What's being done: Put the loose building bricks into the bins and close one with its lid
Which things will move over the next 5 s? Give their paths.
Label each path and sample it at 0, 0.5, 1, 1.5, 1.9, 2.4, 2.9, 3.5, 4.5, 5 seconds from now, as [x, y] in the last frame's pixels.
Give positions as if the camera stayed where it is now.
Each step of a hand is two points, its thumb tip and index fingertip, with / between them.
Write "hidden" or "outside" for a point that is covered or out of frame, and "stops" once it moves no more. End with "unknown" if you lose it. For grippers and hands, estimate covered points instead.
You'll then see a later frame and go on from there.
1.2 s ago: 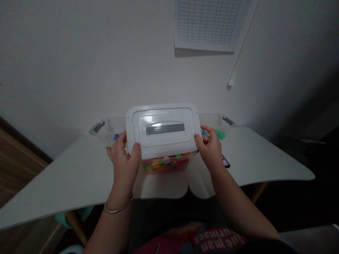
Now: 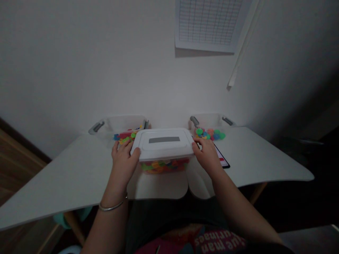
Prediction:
white lid with gray handle: [164, 143] [164, 144] [164, 144] [164, 144] [164, 144] [165, 144] [166, 141] [154, 145] [136, 144] [136, 143]
clear bin of small colorful bricks: [164, 166] [164, 166] [164, 167] [164, 168] [164, 167] [164, 167] [168, 166] [161, 170] [140, 169] [140, 169]
white lid with gray handle: hidden hidden hidden hidden hidden hidden hidden hidden [178, 139] [182, 133]
left hand: [138, 148]/[141, 143] [138, 149]/[138, 144] [138, 150]/[132, 140] [139, 150]/[132, 138] [138, 150]/[135, 138] [138, 149]/[140, 138] [161, 154]/[164, 146] [150, 154]/[151, 151] [152, 154]/[155, 146] [152, 154]/[154, 146]

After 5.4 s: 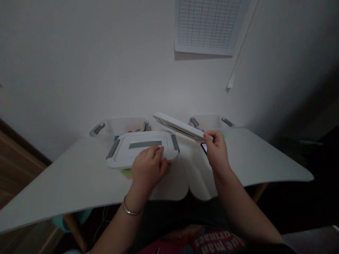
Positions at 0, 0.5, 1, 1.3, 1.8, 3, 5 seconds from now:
white lid with gray handle: [145, 145] [163, 150] [170, 158] [171, 157] [173, 148] [173, 143] [171, 134]
clear bin of small colorful bricks: [146, 170] [163, 164] [171, 165] [172, 163] [173, 154] [171, 150] [172, 142]
white lid with gray handle: [180, 126] [171, 134] [170, 137] [172, 136] [174, 130] [176, 128] [173, 123]
white lid with gray tabs: [179, 131] [171, 143] [173, 152] [173, 152] [174, 145] [174, 141] [172, 133]
clear bin of red, blue and yellow pieces: [121, 128] [121, 128] [121, 128] [121, 128] [121, 128] [120, 138] hidden
left hand: [164, 158]/[164, 149] [180, 166]/[186, 158] [167, 159]/[153, 141] [168, 157]/[160, 144] [166, 149]/[163, 139] [147, 136]/[145, 128] unknown
right hand: [205, 134]/[205, 136] [196, 145]/[196, 145] [195, 152]/[195, 154] [183, 158]/[183, 149] [183, 147]/[180, 142] [182, 142]/[182, 139] [182, 130]/[182, 130]

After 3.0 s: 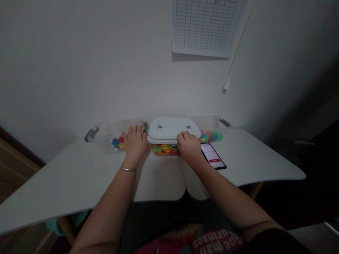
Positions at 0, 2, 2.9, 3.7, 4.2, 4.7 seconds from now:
white lid with gray handle: [171, 142] [168, 134] [161, 133] hidden hidden hidden
clear bin of small colorful bricks: [168, 149] [170, 142] [172, 134] stops
white lid with gray handle: [173, 128] [170, 122] [164, 120] [162, 141] [160, 143] [164, 145]
white lid with gray tabs: [171, 139] [169, 132] [172, 122] stops
clear bin of red, blue and yellow pieces: [118, 136] hidden [150, 161] [166, 173] stops
right hand: [179, 142]/[179, 139] [179, 129]/[179, 130] [174, 126]/[173, 124] [181, 155]/[177, 157] [193, 152]/[194, 138] [198, 143]/[197, 130]

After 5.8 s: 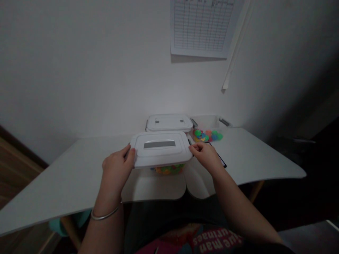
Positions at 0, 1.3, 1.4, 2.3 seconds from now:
white lid with gray handle: [160, 147] [165, 150] [165, 150] [166, 154]
clear bin of red, blue and yellow pieces: [162, 170] [164, 175] [164, 175] [165, 178]
left hand: [133, 150]/[130, 147] [137, 152]/[137, 144] [136, 153]/[135, 144] [139, 154]/[137, 143]
right hand: [190, 147]/[190, 151] [192, 144]/[186, 143] [192, 145]/[187, 141] [192, 152]/[189, 136]

